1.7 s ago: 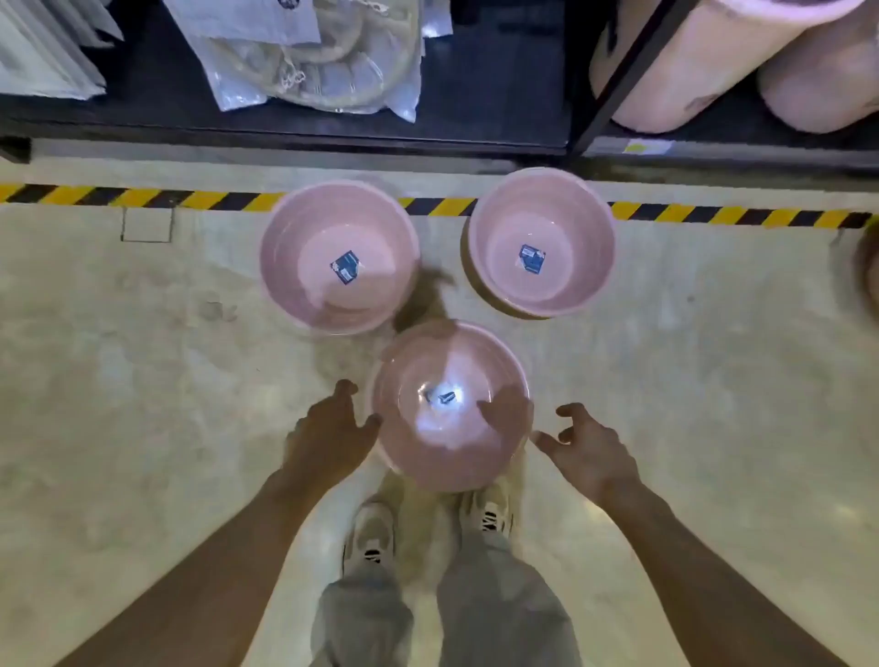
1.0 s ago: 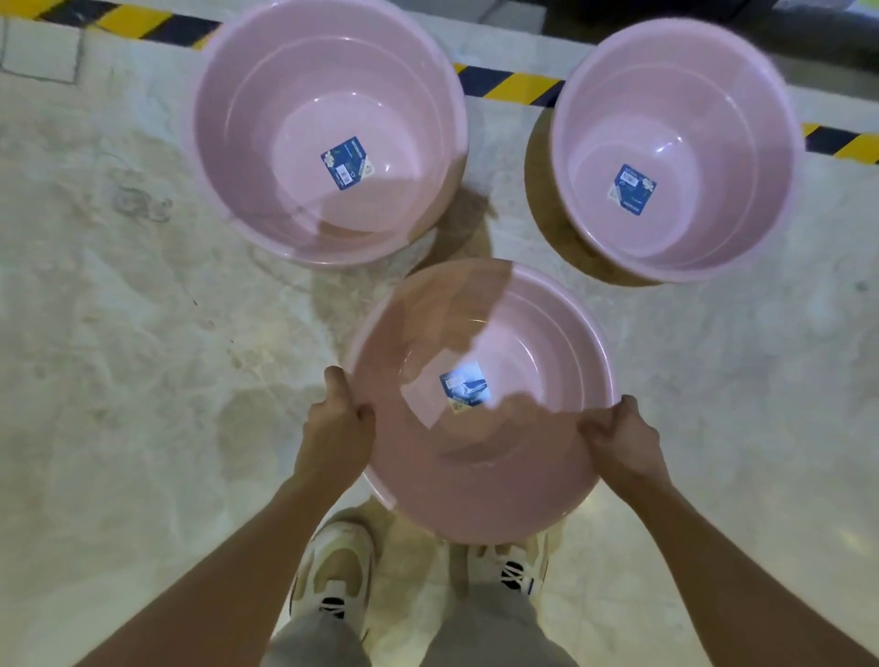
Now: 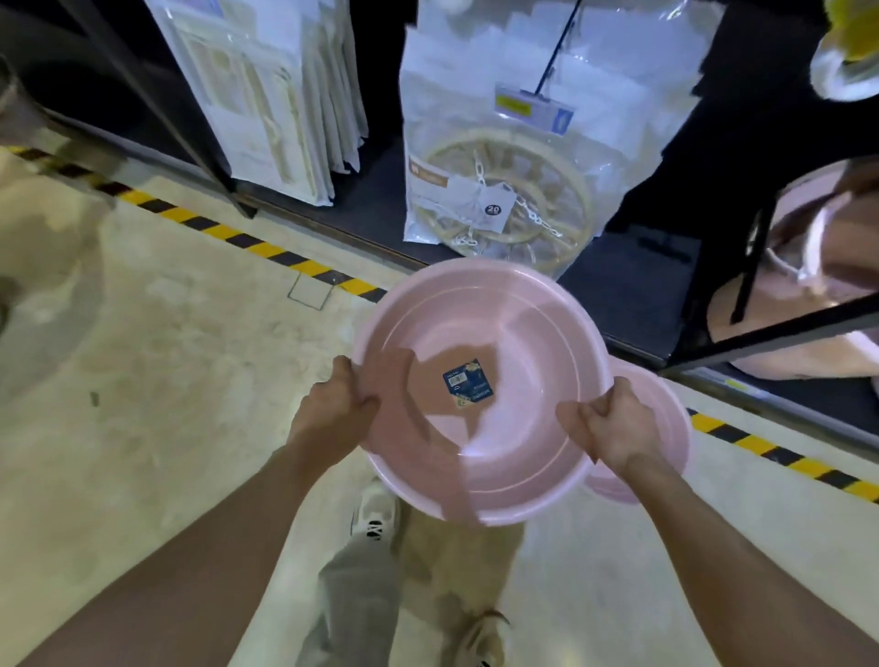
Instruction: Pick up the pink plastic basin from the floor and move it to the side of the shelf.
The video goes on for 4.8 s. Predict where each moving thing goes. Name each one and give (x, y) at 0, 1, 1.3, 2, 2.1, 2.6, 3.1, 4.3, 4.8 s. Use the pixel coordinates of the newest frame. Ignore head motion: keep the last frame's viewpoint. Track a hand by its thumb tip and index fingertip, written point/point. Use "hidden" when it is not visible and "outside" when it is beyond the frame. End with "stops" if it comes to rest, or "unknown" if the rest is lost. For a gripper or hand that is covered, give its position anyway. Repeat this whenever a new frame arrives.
pink plastic basin: (481, 391) (451, 376) (446, 380) (479, 355) (501, 351) (662, 423) (640, 440) (703, 463) outside
left hand: (372, 397)/(349, 388) (393, 381)/(376, 372) (390, 387)/(375, 380) (415, 353)/(396, 351) (437, 345)/(418, 342) (591, 380)/(575, 366) (587, 397)/(575, 383) (653, 397)/(643, 391) outside
right hand: (570, 404)/(595, 406) (508, 382)/(520, 384) (504, 389)/(513, 391) (552, 379)/(560, 378) (578, 382)/(586, 382) (735, 496)/(747, 503) (691, 504)/(704, 514) (769, 548)/(773, 557) unknown

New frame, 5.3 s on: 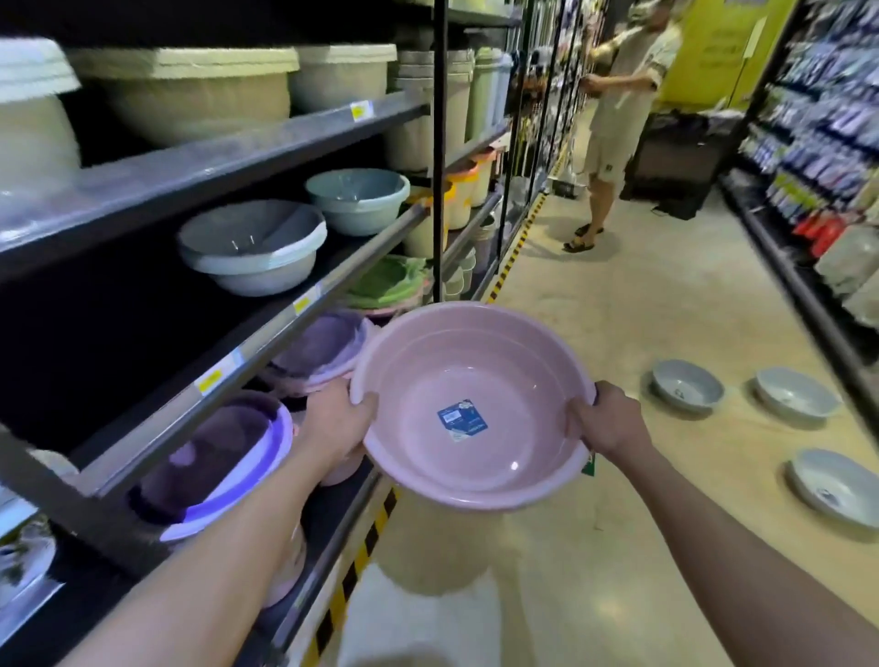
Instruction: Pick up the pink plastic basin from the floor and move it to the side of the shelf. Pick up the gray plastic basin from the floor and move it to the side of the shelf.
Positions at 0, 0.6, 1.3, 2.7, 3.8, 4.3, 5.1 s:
pink plastic basin: (472, 406) (472, 303) (489, 283) (466, 409) (557, 323) hidden hidden
left hand: (369, 396)/(370, 395) (412, 322)/(407, 325) (448, 311)/(441, 311) (437, 425)/(427, 421) (618, 309)/(613, 311) (787, 342)/(780, 344) outside
right hand: (576, 405)/(580, 413) (554, 337)/(563, 348) (535, 318)/(545, 322) (498, 431)/(504, 431) (696, 359)/(701, 369) outside outside

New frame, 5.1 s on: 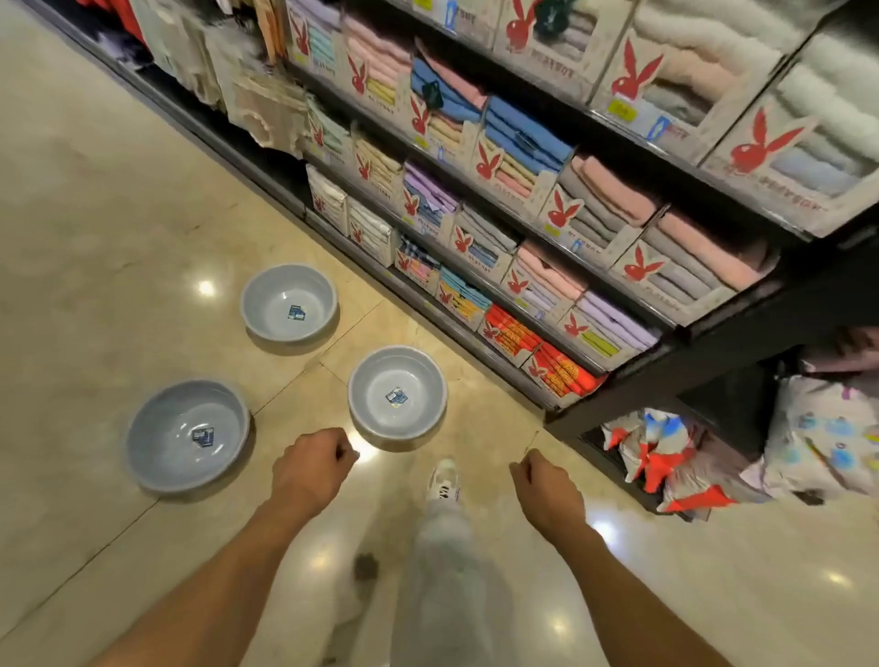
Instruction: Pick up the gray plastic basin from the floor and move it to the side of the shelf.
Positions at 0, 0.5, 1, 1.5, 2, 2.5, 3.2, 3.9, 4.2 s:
gray plastic basin: (397, 393) (397, 393) (401, 395) (403, 389) (367, 334) (305, 277) (299, 309) (292, 304) (254, 305)
left hand: (353, 450)/(347, 463) (400, 361)/(390, 355) (370, 394)/(351, 379) (358, 395)/(348, 378) (298, 338)/(281, 308) (245, 282)/(225, 276) (257, 325)/(241, 324) (253, 327)/(236, 327) (213, 334)/(190, 334)
right hand: (514, 462)/(525, 482) (450, 367)/(454, 369) (434, 387)/(446, 378) (437, 384)/(440, 370) (408, 311)/(409, 291) (342, 243)/(339, 227) (324, 277)/(325, 271) (311, 276)/(313, 270) (268, 264)/(269, 257)

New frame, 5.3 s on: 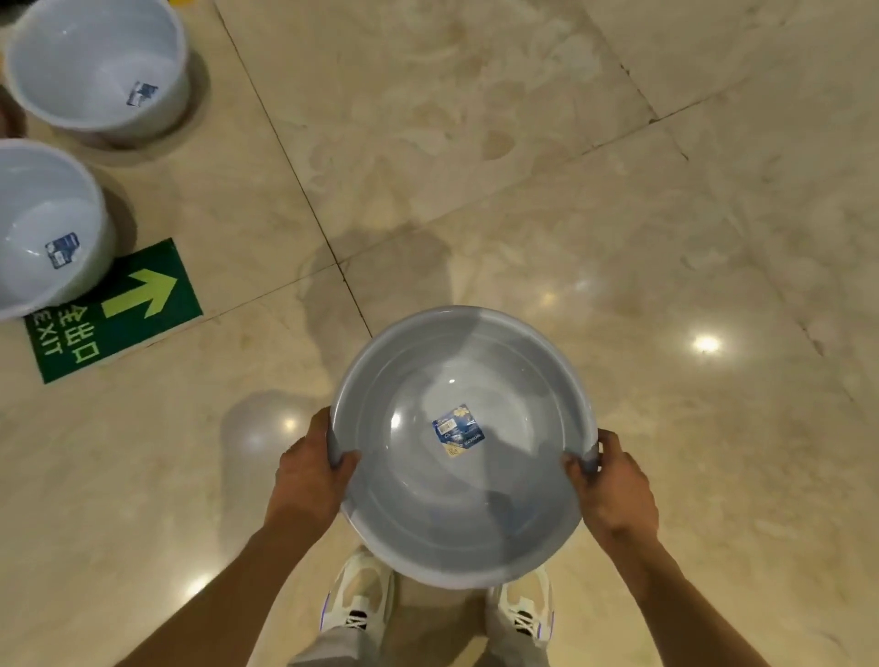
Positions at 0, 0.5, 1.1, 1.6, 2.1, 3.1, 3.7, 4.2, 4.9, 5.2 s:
gray plastic basin: (463, 447) (454, 426) (458, 433) (410, 396) outside outside (15, 231) outside outside outside
left hand: (358, 447)/(339, 407) (372, 442)/(349, 409) (388, 473)/(359, 471) (306, 452)/(299, 441) outside outside outside outside outside outside
right hand: (567, 450)/(586, 435) (534, 437)/(550, 425) (534, 419)/(551, 402) (499, 369)/(509, 364) outside outside (76, 181)/(92, 170) (58, 168)/(64, 153) outside outside

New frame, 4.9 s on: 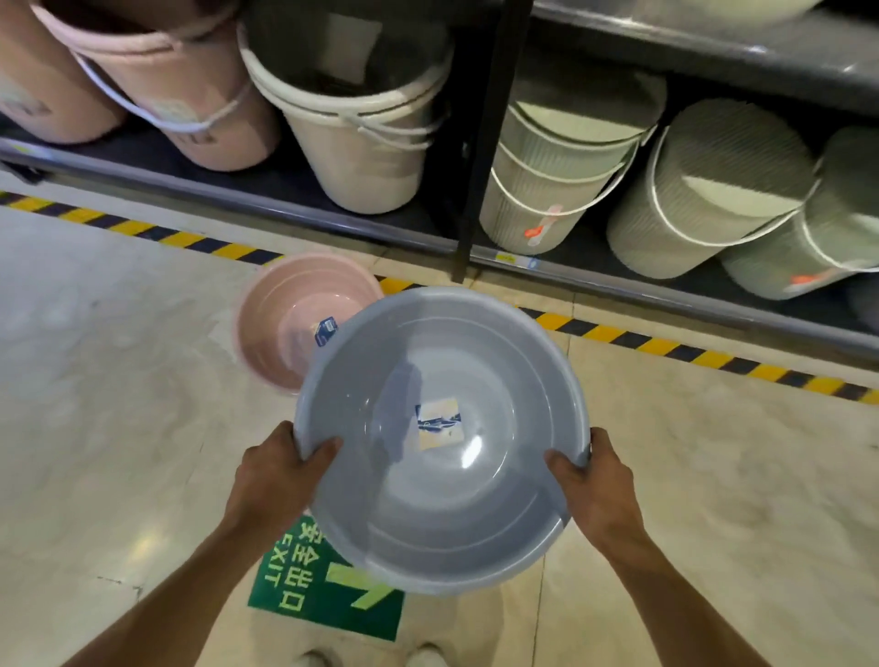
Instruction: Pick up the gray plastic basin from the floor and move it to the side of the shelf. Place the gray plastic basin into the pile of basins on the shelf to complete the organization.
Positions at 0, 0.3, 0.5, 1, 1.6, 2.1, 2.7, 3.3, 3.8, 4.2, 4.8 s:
gray plastic basin: (442, 439) (505, 402) (500, 373) (487, 381) (478, 387) (478, 374) (386, 290) (304, 296) (312, 317) (314, 321) (271, 285)
left hand: (333, 436)/(309, 450) (407, 385)/(381, 389) (416, 362)/(391, 358) (422, 376)/(400, 388) (418, 387)/(396, 392) (409, 379)/(393, 380) (296, 317)/(271, 334) (226, 336)/(208, 355) (254, 354)/(238, 369) (262, 361)/(246, 370) (206, 336)/(197, 340)
right hand: (550, 449)/(566, 440) (607, 417)/(624, 417) (587, 386)/(605, 390) (550, 388)/(567, 390) (537, 396)/(551, 392) (539, 376)/(555, 373) (475, 263)/(494, 250) (373, 262)/(394, 254) (368, 289)/(381, 281) (369, 297)/(377, 286) (335, 249)/(333, 240)

